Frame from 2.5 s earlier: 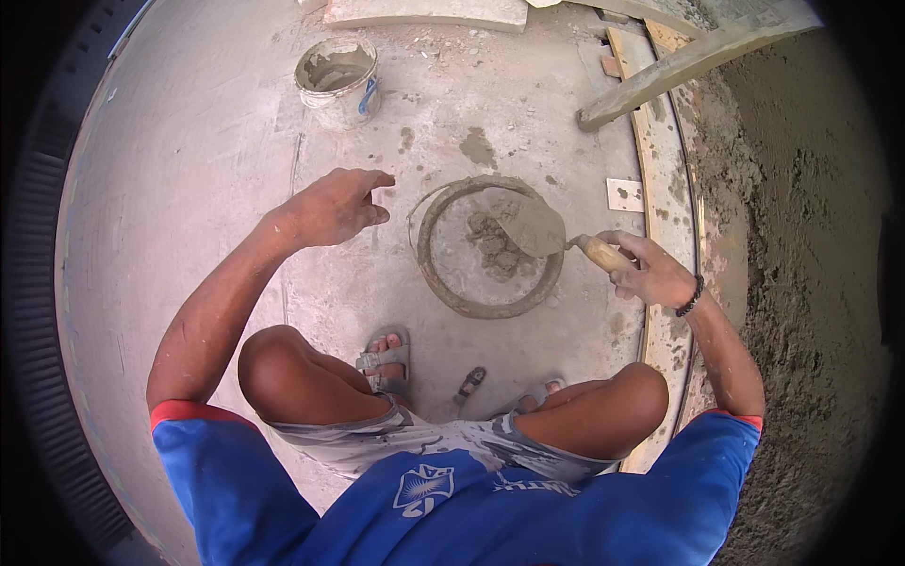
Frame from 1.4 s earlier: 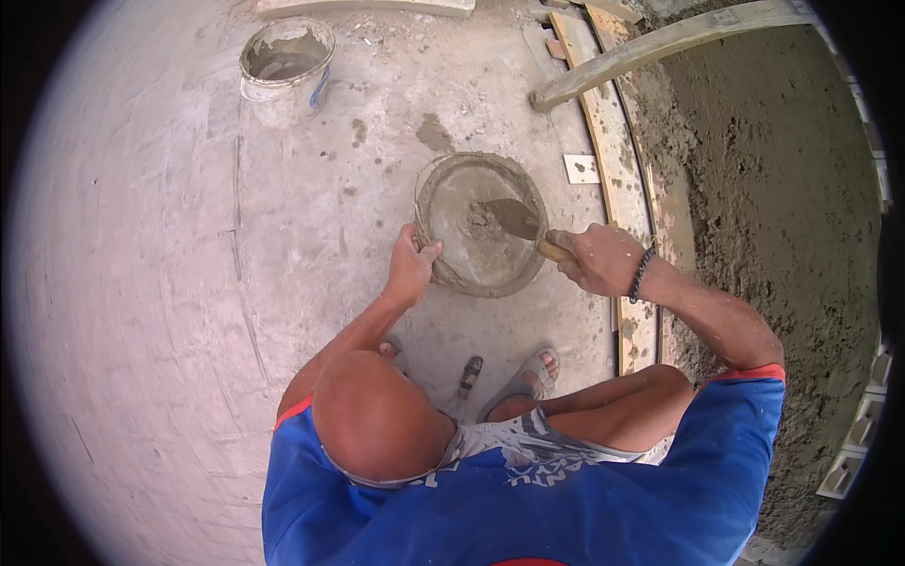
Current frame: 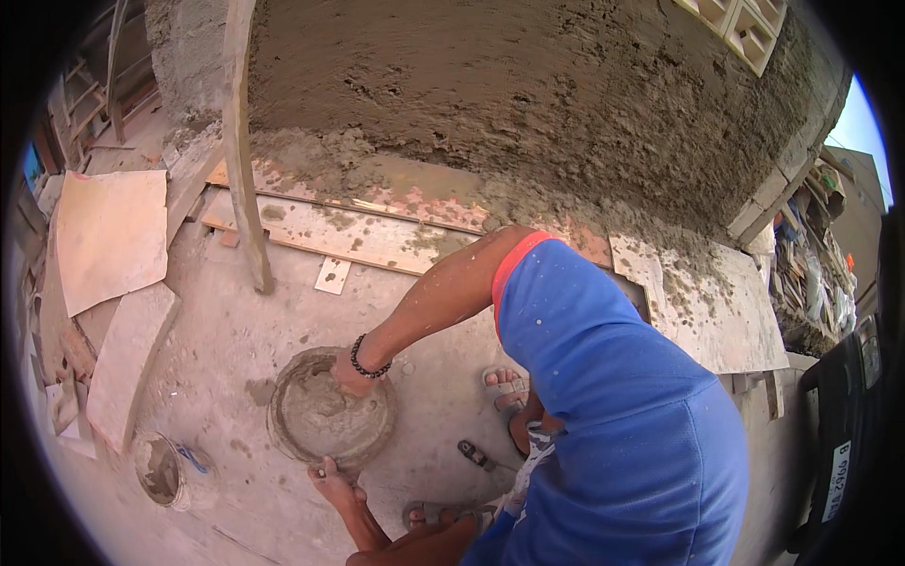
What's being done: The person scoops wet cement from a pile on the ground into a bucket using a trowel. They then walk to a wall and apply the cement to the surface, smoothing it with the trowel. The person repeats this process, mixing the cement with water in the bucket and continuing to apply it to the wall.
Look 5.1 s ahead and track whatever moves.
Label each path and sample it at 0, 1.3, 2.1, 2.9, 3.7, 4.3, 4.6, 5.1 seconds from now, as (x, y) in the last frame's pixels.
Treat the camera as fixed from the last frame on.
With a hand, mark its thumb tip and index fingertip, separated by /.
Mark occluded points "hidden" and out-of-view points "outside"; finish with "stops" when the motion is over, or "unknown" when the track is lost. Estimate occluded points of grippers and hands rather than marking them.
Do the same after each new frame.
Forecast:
wooden-handled trowel: (331, 385) (346, 391) (339, 375) (383, 397) (347, 396) (343, 400) (340, 367) (375, 400)
left hand: (327, 457)/(318, 455) (337, 447)/(329, 445) (333, 447)/(324, 447) (339, 445)/(331, 444) stops
right hand: (366, 381)/(364, 374) (378, 385)/(379, 382) (360, 380)/(362, 370) (391, 390)/(394, 393) (386, 385)/(378, 384) (378, 375)/(375, 376) (365, 362)/(363, 359) (380, 399)/(388, 395)

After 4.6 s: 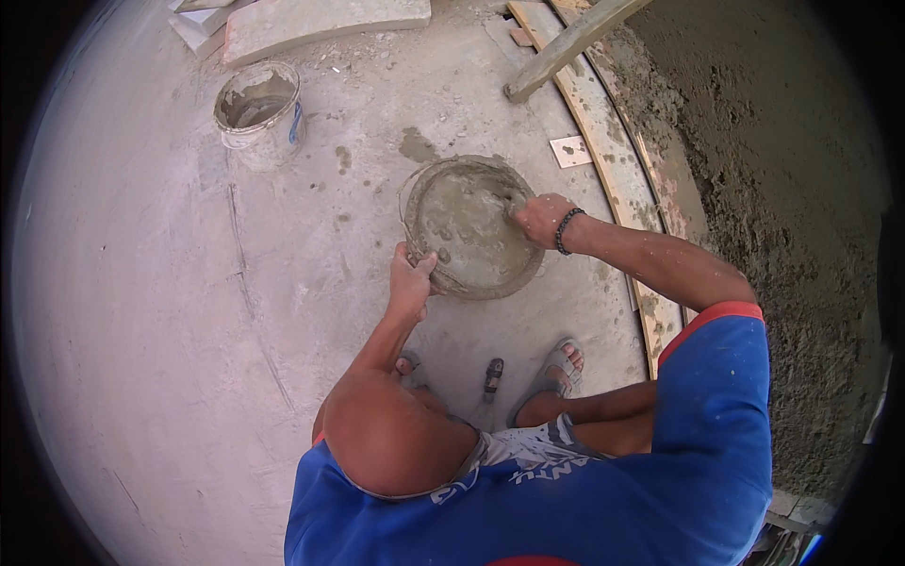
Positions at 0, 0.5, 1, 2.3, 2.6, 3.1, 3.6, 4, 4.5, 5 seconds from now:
wooden-handled trowel: (509, 207) (500, 258) (524, 258) (529, 227) (534, 236) (531, 260) (492, 268) (523, 253) (489, 234) (486, 226)
right hand: (533, 228)/(531, 224) (507, 263)/(509, 267) (538, 266)/(529, 255) (535, 233)/(539, 229) (542, 242)/(544, 239) (543, 273)/(540, 268) (504, 281)/(498, 274) (535, 268)/(525, 242) (534, 266)/(513, 250) (537, 252)/(533, 246)

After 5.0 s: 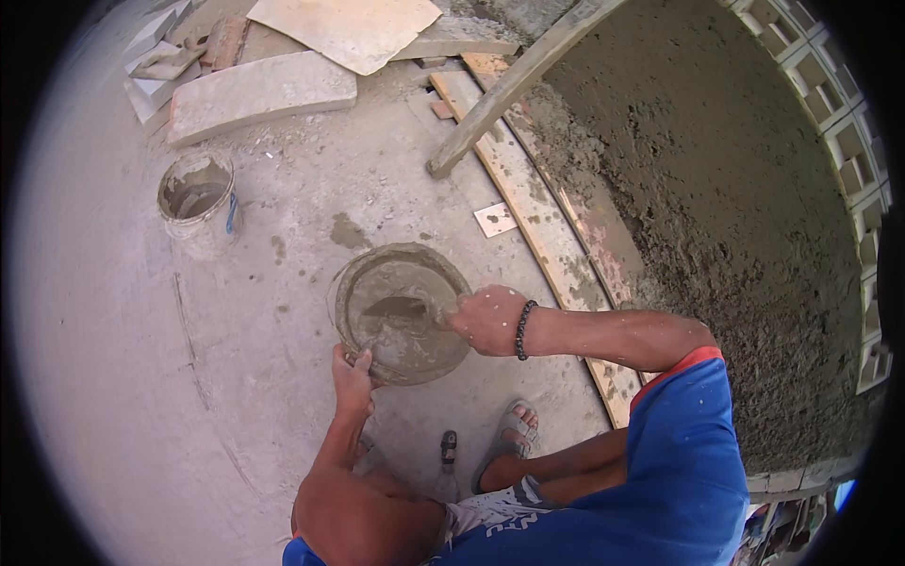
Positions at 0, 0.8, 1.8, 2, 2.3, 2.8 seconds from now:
wooden-handled trowel: (421, 310) (423, 344) (429, 312) (443, 316) (443, 324) (416, 280)
left hand: (370, 350)/(360, 340) (374, 354)/(354, 338) (397, 359)/(377, 349) (397, 356)/(377, 345) (384, 356)/(371, 337) (383, 348)/(368, 323)
right hand: (473, 330)/(469, 324) (432, 356)/(427, 351) (478, 341)/(457, 326) (481, 329)/(468, 324) (482, 328)/(471, 325) (460, 300)/(456, 296)

